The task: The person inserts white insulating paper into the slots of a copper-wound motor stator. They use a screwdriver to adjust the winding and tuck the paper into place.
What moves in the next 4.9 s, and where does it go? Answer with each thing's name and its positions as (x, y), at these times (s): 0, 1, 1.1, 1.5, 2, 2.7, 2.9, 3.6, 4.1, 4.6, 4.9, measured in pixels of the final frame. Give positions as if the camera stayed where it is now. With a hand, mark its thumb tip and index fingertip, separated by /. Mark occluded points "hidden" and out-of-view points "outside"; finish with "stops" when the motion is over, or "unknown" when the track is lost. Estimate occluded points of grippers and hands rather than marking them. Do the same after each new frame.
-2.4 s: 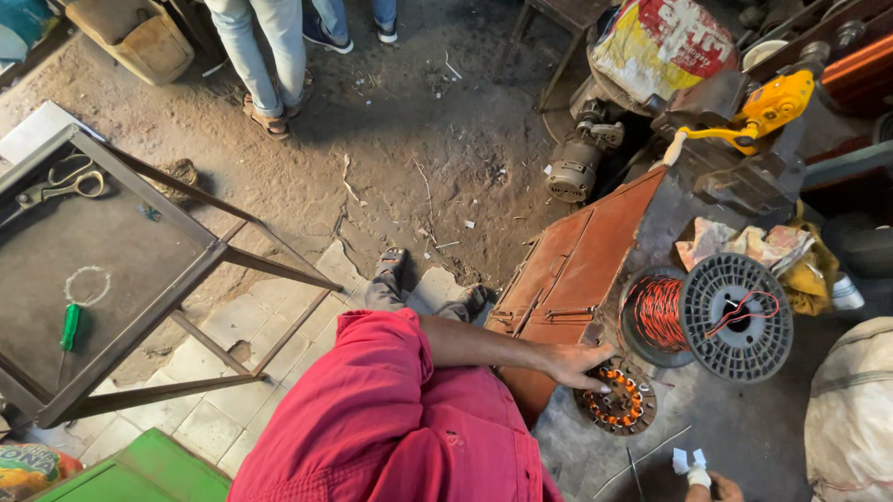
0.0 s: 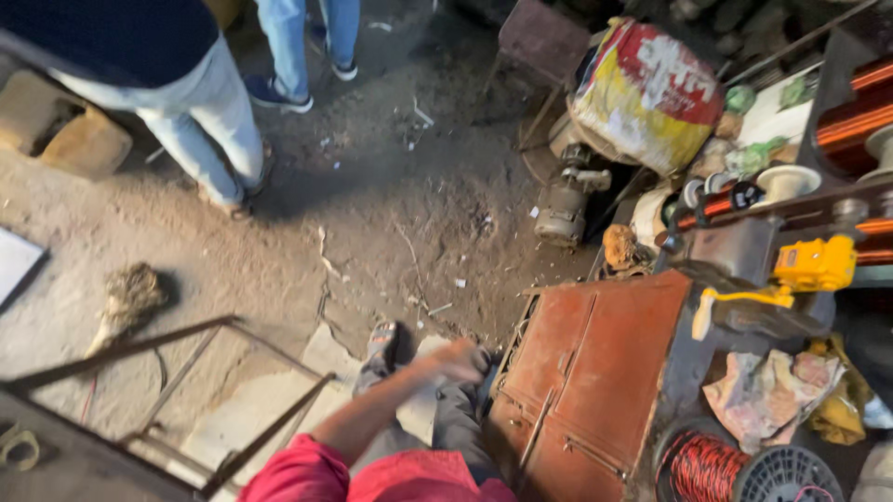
left hand: (484, 381)/(486, 373) outside outside outside outside outside outside outside outside outside outside

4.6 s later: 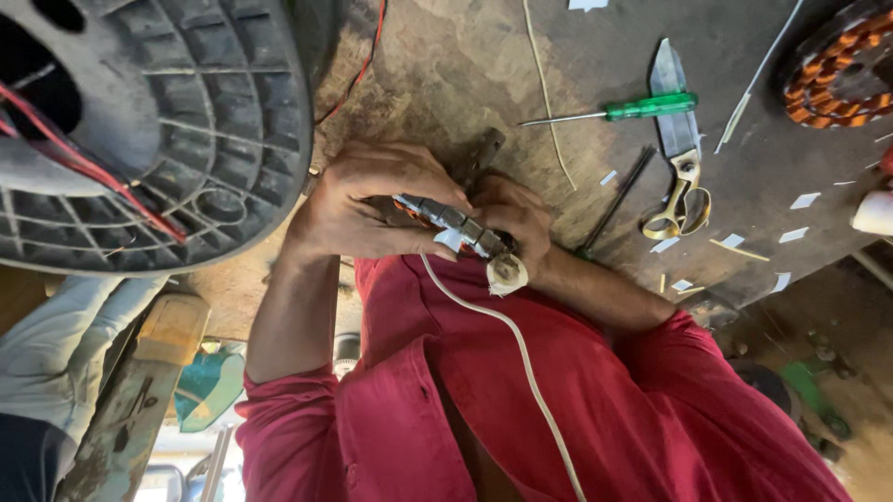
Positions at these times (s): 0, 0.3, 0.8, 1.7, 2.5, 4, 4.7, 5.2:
copper-wound motor stator: (449, 226) (451, 235) (445, 237) (440, 232) (432, 179) (469, 217) (473, 198) (462, 199)
small white insulating paper piece: hidden hidden hidden hidden outside (466, 195) (501, 225) (495, 223)
left hand: (449, 250)/(455, 204) (453, 254)/(460, 208) (454, 248)/(474, 202) (454, 249)/(483, 189) outside (468, 206)/(453, 189) (506, 230)/(495, 233) (492, 205)/(484, 223)
right hand: (472, 253)/(479, 214) (473, 256)/(477, 224) (484, 279)/(482, 241) (463, 273)/(481, 236) (461, 195)/(477, 158) (569, 228)/(566, 163) (561, 191)/(571, 142) (538, 193)/(556, 147)

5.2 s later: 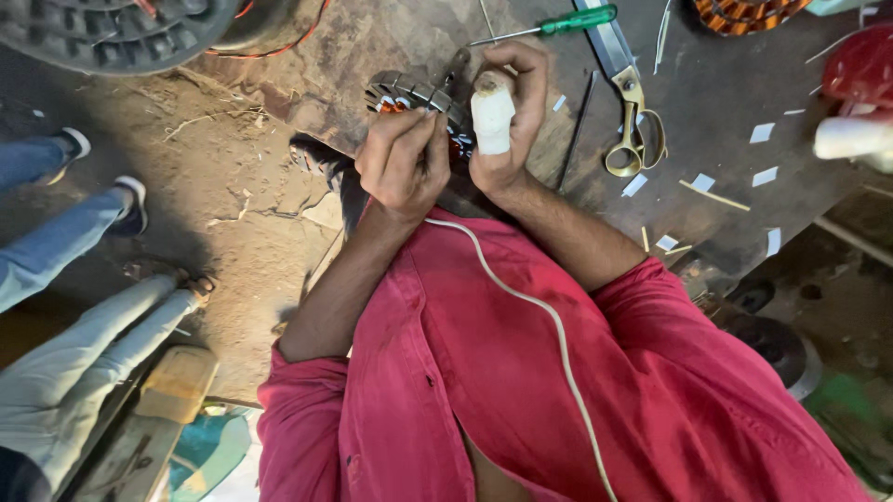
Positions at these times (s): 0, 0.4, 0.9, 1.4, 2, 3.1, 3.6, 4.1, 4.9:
small white insulating paper piece: (446, 123) (445, 130) (428, 109) (431, 130) hidden (420, 124) (418, 123) hidden hidden
left hand: (444, 113)/(434, 118) (451, 140)/(435, 128) (424, 132)/(438, 79) (439, 135)/(411, 122) (446, 124)/(415, 108) (416, 128)/(454, 50) (420, 128)/(462, 49) outside outside
right hand: (484, 98)/(496, 59) (478, 116)/(487, 74) (474, 94)/(478, 62) (483, 97)/(489, 68) (465, 105)/(473, 72) (458, 117)/(484, 77) (457, 132)/(480, 65) (494, 110)/(525, 63) (505, 110)/(540, 59)

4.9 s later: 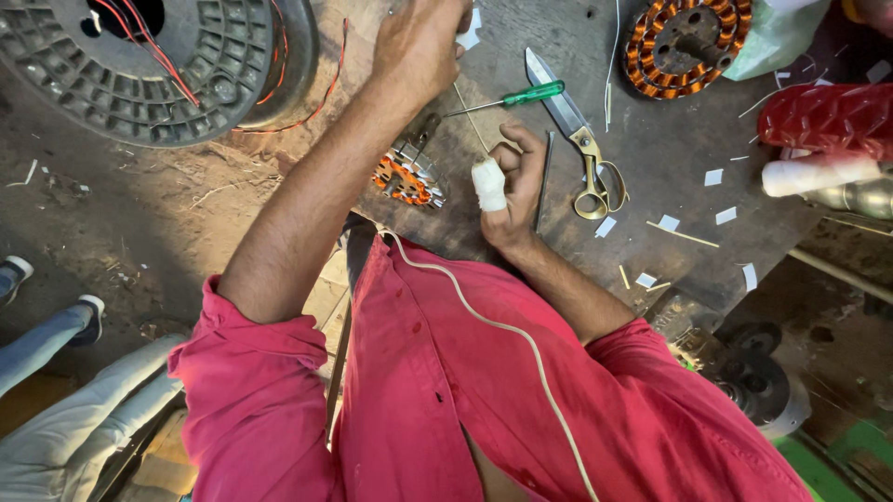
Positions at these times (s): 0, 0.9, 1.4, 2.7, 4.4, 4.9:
copper-wound motor stator: (406, 177) (403, 163) (404, 158) (404, 175) (405, 186) (411, 185)
small white insulating paper piece: hidden (378, 161) (394, 147) (406, 161) hidden hidden
left hand: (459, 44)/(456, 22) (379, 172)/(368, 145) (398, 160)/(391, 147) (410, 187)/(419, 125) unknown
right hand: (482, 170)/(508, 129) (460, 148)/(439, 100) (456, 150)/(442, 93) (461, 195)/(470, 119) (469, 181)/(475, 136) (471, 187)/(479, 138)

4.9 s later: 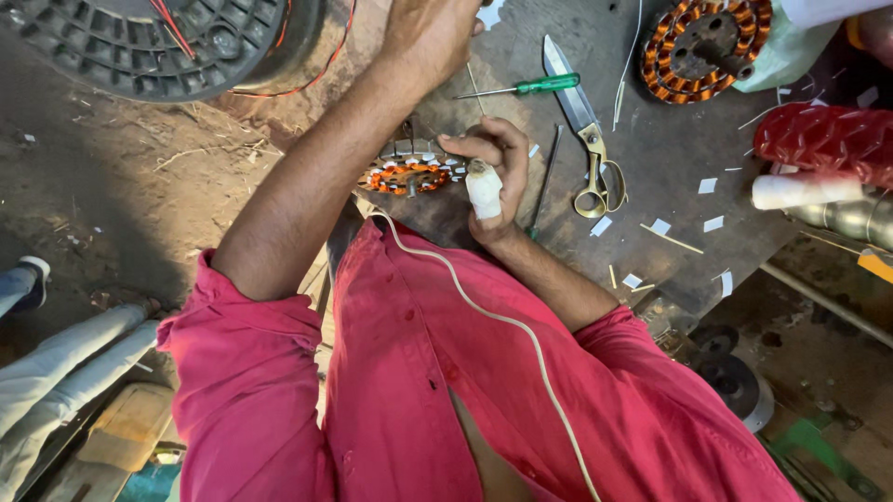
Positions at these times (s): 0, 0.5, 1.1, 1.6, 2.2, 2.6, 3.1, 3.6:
copper-wound motor stator: (412, 169) (405, 167) (388, 159) (397, 153) (408, 158) (409, 160) (399, 162) (409, 170)
small white insulating paper piece: hidden hidden (348, 143) (365, 131) (374, 135) (380, 140) (387, 145) hidden
right hand: (477, 177)/(488, 126) (473, 171)/(466, 128) (439, 139)/(403, 101) (449, 153)/(433, 94) (449, 181)/(448, 108) (446, 186)/(452, 115) (442, 179)/(456, 120) (477, 167)/(469, 123)

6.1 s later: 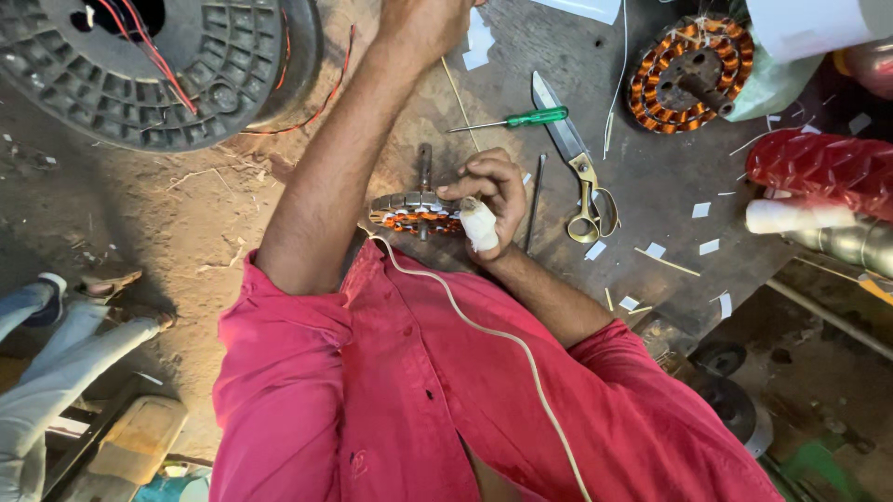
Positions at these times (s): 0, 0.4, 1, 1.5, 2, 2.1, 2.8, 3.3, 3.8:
copper-wound motor stator: (417, 212) (425, 211) (403, 203) (411, 202) (403, 199) stops
small white insulating paper piece: hidden (442, 41) (382, 185) (393, 187) (384, 184) (387, 184) (397, 186) (396, 181) hidden
right hand: (464, 203)/(474, 168) (478, 184)/(483, 161) (468, 214)/(472, 150) (462, 204)/(476, 153) (461, 210)/(471, 156) (457, 206)/(473, 157) (447, 205)/(470, 165) (446, 212)/(471, 168) (451, 246)/(474, 176)

